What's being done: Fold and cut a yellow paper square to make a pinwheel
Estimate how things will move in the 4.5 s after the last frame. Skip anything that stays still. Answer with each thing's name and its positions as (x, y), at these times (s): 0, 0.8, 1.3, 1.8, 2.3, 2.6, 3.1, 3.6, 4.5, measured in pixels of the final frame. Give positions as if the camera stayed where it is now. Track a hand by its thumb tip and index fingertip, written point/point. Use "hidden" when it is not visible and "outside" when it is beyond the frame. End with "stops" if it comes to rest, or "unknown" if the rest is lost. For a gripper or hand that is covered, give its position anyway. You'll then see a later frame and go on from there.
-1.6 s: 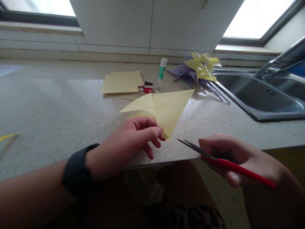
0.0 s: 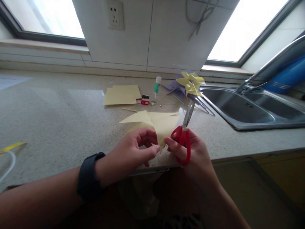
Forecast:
yellow paper square with diagonal cuts: (156, 124) (164, 133) (163, 148) (162, 152) (162, 151) (164, 142) (164, 146) (161, 146) (154, 145)
red-handled scissors: (183, 132) (219, 135) (209, 160) (205, 177) (220, 183) (224, 178) (205, 176) (201, 174) (203, 177)
left hand: (163, 148)/(161, 143) (155, 137)/(157, 137) (144, 133)/(148, 135) (147, 137)/(142, 150) (170, 201)/(137, 227) (157, 157)/(167, 185) (165, 167)/(169, 208) (168, 167)/(176, 199) (172, 166)/(168, 164)
right hand: (166, 138)/(175, 140) (205, 131)/(204, 140) (192, 167)/(198, 167) (188, 176)/(188, 174) (189, 181)/(193, 177) (193, 177)/(197, 169) (178, 177)/(184, 166) (177, 174)/(182, 170) (174, 177)/(189, 168)

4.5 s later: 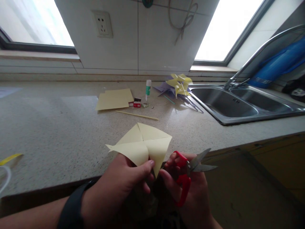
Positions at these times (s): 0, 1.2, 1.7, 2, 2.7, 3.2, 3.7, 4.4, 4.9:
yellow paper square with diagonal cuts: (144, 144) (141, 141) (141, 142) (140, 141) (140, 142) (140, 142) (138, 141) (132, 134) (132, 134)
red-handled scissors: (187, 169) (178, 156) (179, 153) (179, 153) (179, 153) (179, 153) (180, 156) (168, 179) (167, 177)
left hand: (160, 162)/(158, 161) (157, 158)/(159, 149) (161, 165)/(164, 158) (160, 161)/(162, 153) (158, 159)/(156, 168) (158, 159)/(158, 165) (154, 155)/(147, 174) (148, 143)/(145, 156) (147, 144)/(144, 157)
right hand: (163, 172)/(175, 162) (157, 163)/(166, 160) (157, 165)/(168, 159) (158, 161)/(166, 158) (159, 160)/(166, 158) (157, 163)/(166, 158) (167, 160)/(171, 165) (160, 190)/(167, 190) (160, 186)/(170, 188)

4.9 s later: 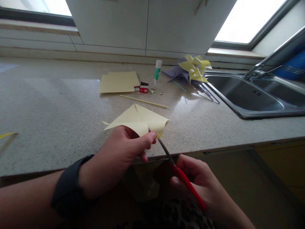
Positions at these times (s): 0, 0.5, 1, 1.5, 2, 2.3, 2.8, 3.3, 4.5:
red-handled scissors: (178, 171) (179, 170) (178, 169) (178, 169) (179, 169) (179, 169) (171, 170) (166, 168) (166, 167)
left hand: (158, 133)/(153, 148) (158, 133)/(151, 150) (158, 133)/(152, 149) (159, 135)/(152, 150) (158, 134)/(152, 149) (158, 134)/(152, 149) (156, 128)/(155, 145) stops
right hand: (170, 181)/(180, 183) (170, 180)/(181, 182) (170, 181)/(181, 183) (170, 180)/(180, 182) (171, 179)/(183, 182) (172, 179)/(182, 182) (159, 179)/(171, 183) (155, 176)/(167, 182) (155, 177)/(167, 183)

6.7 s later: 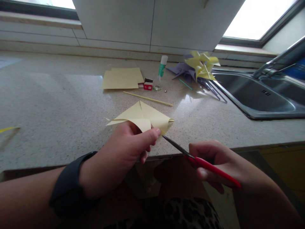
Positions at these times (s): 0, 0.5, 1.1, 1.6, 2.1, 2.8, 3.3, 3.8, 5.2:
yellow paper square with diagonal cuts: (142, 118) (142, 117) (142, 118) (145, 118) (153, 122) (159, 127) (158, 125) (158, 124) (183, 150)
red-handled scissors: (196, 160) (196, 159) (195, 159) (196, 161) (197, 164) (198, 171) (207, 170) (200, 153) (228, 152)
left hand: (162, 129)/(152, 146) (163, 129)/(152, 146) (163, 129)/(153, 147) (164, 131)/(154, 147) (165, 135)/(155, 146) (167, 140)/(160, 149) (166, 137)/(160, 144) (171, 149)/(165, 150) (151, 159)/(177, 149)
right hand: (194, 176)/(202, 174) (194, 176)/(202, 175) (194, 175)/(202, 174) (198, 179)/(203, 175) (199, 184)/(204, 179) (202, 194)/(204, 185) (207, 189)/(213, 183) (191, 162)/(195, 168) (213, 153)/(214, 158)

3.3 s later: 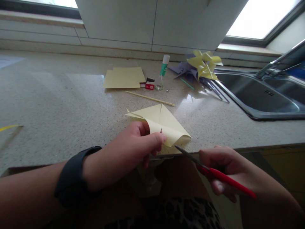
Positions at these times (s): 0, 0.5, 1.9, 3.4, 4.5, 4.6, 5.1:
yellow paper square with diagonal cuts: (160, 125) (160, 124) (186, 150) (174, 127) (154, 112) (153, 112) (155, 118)
red-handled scissors: (210, 170) (203, 153) (231, 152) (235, 141) (219, 140) (215, 138) (211, 144)
left hand: (169, 136)/(162, 144) (174, 148)/(167, 150) (154, 158)/(179, 149) (185, 150)/(187, 129) (174, 129)/(169, 114) (175, 130)/(172, 117) (174, 131)/(173, 127)
right hand: (210, 189)/(216, 183) (193, 162)/(197, 168) (216, 154)/(216, 158) (205, 137)/(207, 138) (182, 144)/(195, 138) (181, 143)/(194, 137) (175, 150)/(189, 140)

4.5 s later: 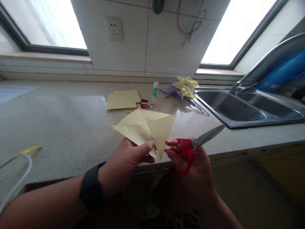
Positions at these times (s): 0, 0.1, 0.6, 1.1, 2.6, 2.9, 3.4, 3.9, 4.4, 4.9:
yellow paper square with diagonal cuts: (147, 128) (146, 129) (148, 133) (151, 133) (147, 128) (147, 126) (148, 126) (151, 127) stops
red-handled scissors: (191, 146) (188, 145) (187, 150) (193, 142) (185, 149) (181, 144) (179, 141) stops
left hand: (160, 140)/(159, 129) (161, 141)/(160, 132) (160, 142)/(161, 139) (164, 146)/(160, 197) (164, 147)/(162, 152) (164, 145)/(161, 151) (160, 146)/(160, 149) stops
right hand: (168, 151)/(176, 146) (167, 151)/(175, 145) (163, 157)/(173, 148) (171, 145)/(177, 141) (164, 153)/(172, 148) (162, 149)/(169, 144) (160, 149)/(168, 144) stops

